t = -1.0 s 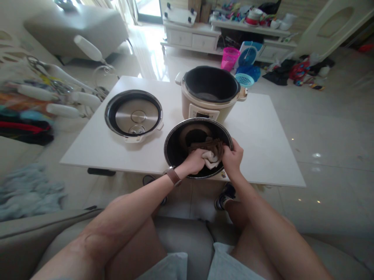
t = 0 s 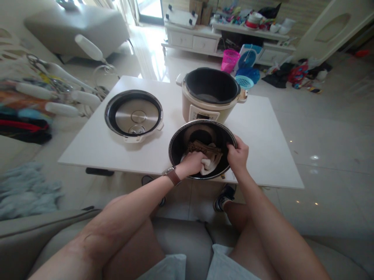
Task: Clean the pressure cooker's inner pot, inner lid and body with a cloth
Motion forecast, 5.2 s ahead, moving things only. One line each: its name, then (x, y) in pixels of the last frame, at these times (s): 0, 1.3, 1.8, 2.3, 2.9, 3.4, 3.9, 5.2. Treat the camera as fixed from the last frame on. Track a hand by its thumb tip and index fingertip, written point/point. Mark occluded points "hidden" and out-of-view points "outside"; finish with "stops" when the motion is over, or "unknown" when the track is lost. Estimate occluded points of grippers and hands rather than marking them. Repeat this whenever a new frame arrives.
beige patterned cloth: (207, 157) (209, 157) (207, 144) (206, 159) (210, 160) (210, 162) (210, 162) (206, 152)
left hand: (200, 164)/(208, 164) (202, 164)/(214, 164) (194, 149)/(209, 141) (199, 166)/(208, 168) (202, 163)/(210, 165) (202, 164)/(209, 166) (203, 163)/(208, 167) (198, 153)/(209, 151)
right hand: (228, 143)/(223, 134) (226, 144)/(221, 134) (226, 145)/(222, 137) (228, 146)/(225, 143) (228, 145)/(224, 140) (228, 145)/(224, 140) (228, 147)/(221, 139) (224, 140)/(223, 136)

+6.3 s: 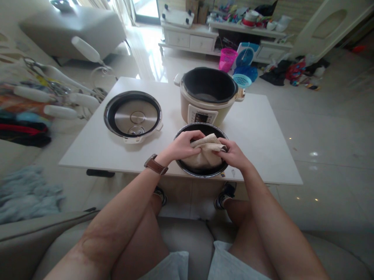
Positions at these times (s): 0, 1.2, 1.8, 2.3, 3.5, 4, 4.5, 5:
beige patterned cloth: (206, 151) (250, 132) (261, 131) (243, 126) (230, 126) (218, 130) (233, 126) (220, 130)
left hand: (200, 150)/(206, 143) (189, 176)/(190, 172) (200, 159)/(193, 162) (195, 136)/(183, 143) (195, 128)/(176, 139) (197, 129)/(183, 142) (190, 131)/(176, 141) (197, 128)/(181, 140)
right hand: (213, 151)/(210, 147) (266, 132)/(266, 125) (279, 132)/(279, 126) (235, 138)/(242, 132) (222, 137)/(224, 132) (215, 148)/(217, 132) (229, 133)/(228, 131) (219, 143)/(219, 130)

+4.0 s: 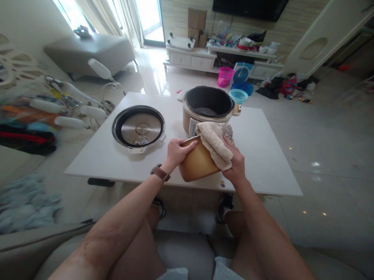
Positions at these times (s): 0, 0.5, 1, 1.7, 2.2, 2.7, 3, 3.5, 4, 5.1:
beige patterned cloth: (217, 142) (231, 139) (219, 142) (231, 137) (213, 143) (231, 137) (234, 136) (219, 142) (233, 136) (217, 143)
left hand: (197, 142)/(184, 153) (191, 143)/(178, 152) (198, 140)/(183, 151) (189, 143)/(177, 151) (199, 142)/(187, 149) (190, 143)/(177, 152) (191, 144)/(180, 152) (199, 141)/(186, 150) (192, 143)/(180, 152) (198, 141)/(186, 150)
right hand: (214, 159)/(215, 145) (227, 145)/(226, 142) (218, 154)/(217, 143) (226, 144)/(227, 141) (213, 161)/(210, 147) (227, 144)/(227, 141) (230, 143)/(229, 141) (220, 157)/(218, 145) (229, 144)/(229, 140) (219, 159)/(216, 146)

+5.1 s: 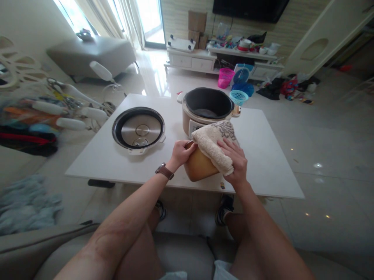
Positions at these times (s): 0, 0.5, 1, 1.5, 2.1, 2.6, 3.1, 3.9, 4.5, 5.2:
beige patterned cloth: (216, 145) (236, 138) (233, 138) (227, 140) (234, 138) (215, 143) (233, 137) (221, 143) (234, 137) (225, 141)
left hand: (197, 143)/(185, 152) (188, 144)/(180, 153) (197, 141)/(186, 150) (195, 142)/(185, 151) (193, 143)/(184, 150) (196, 142)/(185, 151) (189, 144)/(180, 153) (196, 142)/(187, 150) (188, 145)/(183, 152) (196, 142)/(186, 150)
right hand: (219, 160)/(215, 148) (231, 146)/(231, 142) (229, 149)/(230, 142) (225, 150)/(226, 142) (229, 145)/(231, 142) (217, 158)/(214, 146) (229, 145)/(230, 141) (221, 155)/(221, 144) (230, 145)/(230, 141) (224, 154)/(224, 144)

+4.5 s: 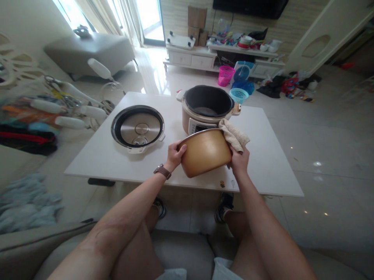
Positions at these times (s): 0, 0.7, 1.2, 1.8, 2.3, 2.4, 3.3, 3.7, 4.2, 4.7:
beige patterned cloth: (234, 135) (225, 140) (231, 135) (238, 137) (215, 142) (220, 141) (236, 137) (211, 141) (234, 135) (236, 137)
left hand: (187, 144)/(183, 151) (195, 140)/(186, 149) (192, 141)/(183, 150) (195, 140)/(184, 149) (195, 140)/(183, 149) (194, 140)/(183, 149) (195, 141)/(184, 149) (195, 142)/(184, 150) (187, 144)/(179, 152) (197, 142)/(186, 148)
right hand: (230, 143)/(230, 140) (223, 153)/(224, 143) (228, 146)/(229, 141) (233, 144)/(233, 141) (218, 157)/(215, 146) (222, 154)/(221, 143) (232, 144)/(233, 140) (214, 160)/(208, 149) (230, 143)/(231, 140) (231, 143)/(232, 141)

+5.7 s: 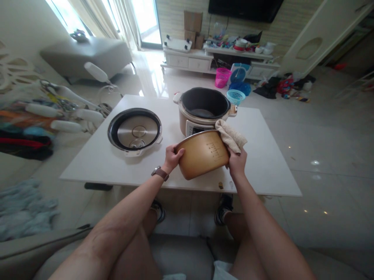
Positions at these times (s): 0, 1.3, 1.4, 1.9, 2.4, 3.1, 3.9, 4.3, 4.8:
beige patterned cloth: (231, 137) (220, 141) (227, 138) (232, 139) (218, 142) (231, 136) (217, 142) (220, 141) (231, 140)
left hand: (185, 148)/(177, 154) (191, 146)/(180, 153) (190, 147)/(179, 153) (188, 148)/(180, 152) (193, 147)/(182, 152) (186, 149)/(183, 150) (194, 145)/(183, 151) (191, 146)/(181, 152) (184, 148)/(179, 153)
right hand: (227, 145)/(228, 141) (222, 153)/(222, 144) (225, 149)/(226, 143) (228, 146)/(229, 143) (219, 156)/(218, 145) (228, 147)/(229, 143) (217, 156)/(217, 147) (221, 154)/(221, 144) (227, 147)/(228, 145)

